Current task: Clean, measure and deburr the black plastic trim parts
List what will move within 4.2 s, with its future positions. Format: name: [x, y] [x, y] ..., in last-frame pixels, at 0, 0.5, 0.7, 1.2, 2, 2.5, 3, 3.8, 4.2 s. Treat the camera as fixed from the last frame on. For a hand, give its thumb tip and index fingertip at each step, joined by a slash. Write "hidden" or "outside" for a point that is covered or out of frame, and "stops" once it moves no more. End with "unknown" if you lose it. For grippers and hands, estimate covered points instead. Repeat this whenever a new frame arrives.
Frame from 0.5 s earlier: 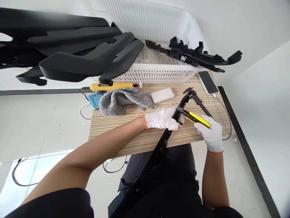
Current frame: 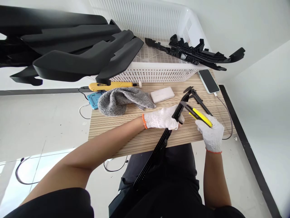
long black plastic trim part: [162, 140] [162, 141] [163, 141] [163, 141] [162, 141] [163, 141] [163, 140] [161, 132] [161, 132]
left hand: [181, 128]/[183, 119] [181, 128]/[183, 118] [180, 128]/[183, 118] [181, 128]/[184, 116] [181, 127]/[184, 116] [182, 127]/[184, 115] [183, 126]/[182, 117] [179, 83]/[183, 95] [176, 86]/[184, 90]

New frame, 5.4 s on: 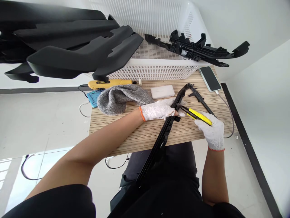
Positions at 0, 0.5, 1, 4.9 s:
left hand: [185, 116]/[186, 105] [183, 117]/[185, 104] [181, 116]/[188, 101] [179, 113]/[173, 105]

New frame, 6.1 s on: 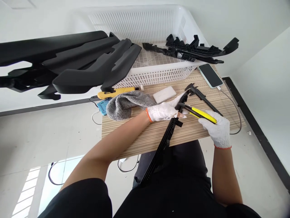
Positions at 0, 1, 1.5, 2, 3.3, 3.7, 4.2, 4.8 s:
long black plastic trim part: [166, 136] [170, 131] [167, 136] [167, 134] [167, 137] [169, 133] stops
yellow utility knife: [200, 114] [195, 115] [199, 112] [202, 111] [200, 112] [201, 111] [204, 108] [202, 111]
left hand: [186, 118]/[188, 93] [186, 112]/[186, 92] [187, 113]/[190, 94] [181, 98]/[183, 93] [186, 119]/[187, 93] [187, 111]/[184, 90] [187, 119]/[186, 90] [184, 115]/[183, 93]

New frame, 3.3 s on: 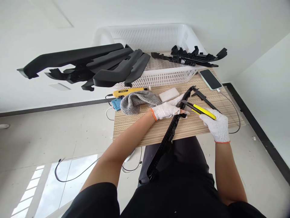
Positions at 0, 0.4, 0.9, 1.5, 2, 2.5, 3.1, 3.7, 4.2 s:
left hand: [188, 114]/[189, 94] [189, 107]/[186, 91] [188, 114]/[188, 91] [186, 111]/[185, 94] [185, 112]/[186, 93] [186, 114]/[187, 93] [190, 107]/[187, 94] [183, 98]/[183, 89] unknown

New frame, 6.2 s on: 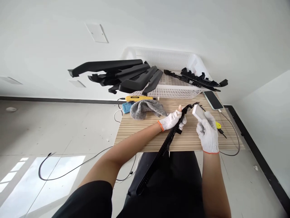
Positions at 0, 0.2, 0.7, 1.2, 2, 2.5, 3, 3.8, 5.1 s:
white sanding block: [199, 114] [191, 116] [197, 115] [197, 119] [201, 119] [201, 120] [204, 120] [199, 121] [196, 120]
left hand: [182, 105]/[190, 118] [188, 112]/[190, 117] [185, 137]/[193, 110] [186, 139]/[195, 115] [187, 134]/[193, 119] [187, 132]/[191, 116] [187, 134]/[192, 117] [186, 136]/[193, 119] [187, 137]/[194, 120]
right hand: [199, 120]/[202, 113] [194, 120]/[195, 116] [201, 117]/[203, 115] [200, 121]/[201, 118] [205, 121]/[205, 117] [206, 121]/[206, 117] [206, 121]/[212, 116] [202, 121]/[211, 112] [198, 121]/[209, 112]

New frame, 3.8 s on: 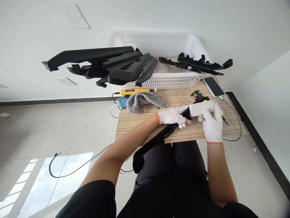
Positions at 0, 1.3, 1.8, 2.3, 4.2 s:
right hand: [204, 109]/[213, 99] [200, 110]/[210, 100] [200, 110]/[210, 99] [202, 108]/[214, 99] [213, 112]/[209, 114]

